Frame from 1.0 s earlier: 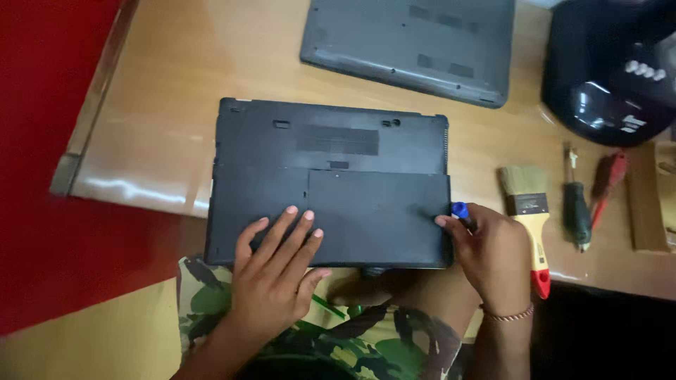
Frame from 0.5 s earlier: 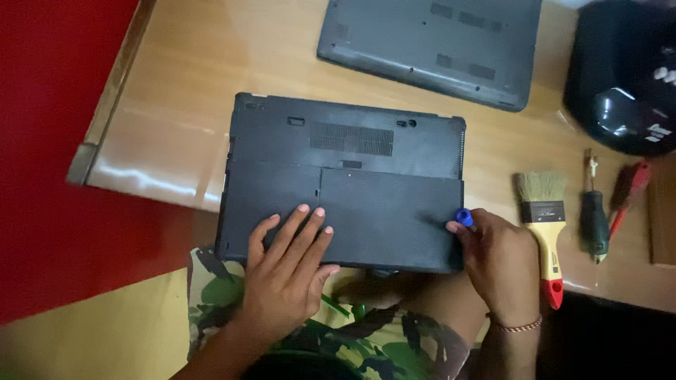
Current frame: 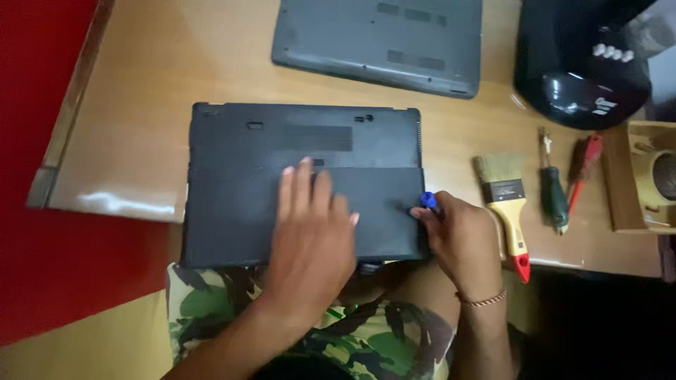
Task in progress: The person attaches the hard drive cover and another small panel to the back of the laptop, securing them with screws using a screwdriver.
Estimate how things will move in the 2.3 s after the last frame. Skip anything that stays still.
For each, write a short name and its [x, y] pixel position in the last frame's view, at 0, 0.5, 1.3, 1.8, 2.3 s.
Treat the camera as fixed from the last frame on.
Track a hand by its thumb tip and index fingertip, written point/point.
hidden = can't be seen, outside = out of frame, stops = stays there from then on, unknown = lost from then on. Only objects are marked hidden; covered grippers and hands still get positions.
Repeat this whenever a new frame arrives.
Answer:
black laptop: [304, 183] [318, 187] [324, 180] [323, 179] [324, 185]
blue-handled screwdriver: [429, 202] [452, 215] [449, 280] [446, 285] [451, 282]
left hand: [357, 215]/[336, 208] [420, 217]/[426, 174] [427, 269]/[431, 183] stops
right hand: [414, 208]/[442, 223] [434, 215]/[432, 217] [426, 269]/[432, 238] [427, 261]/[428, 239] [430, 272]/[431, 242]

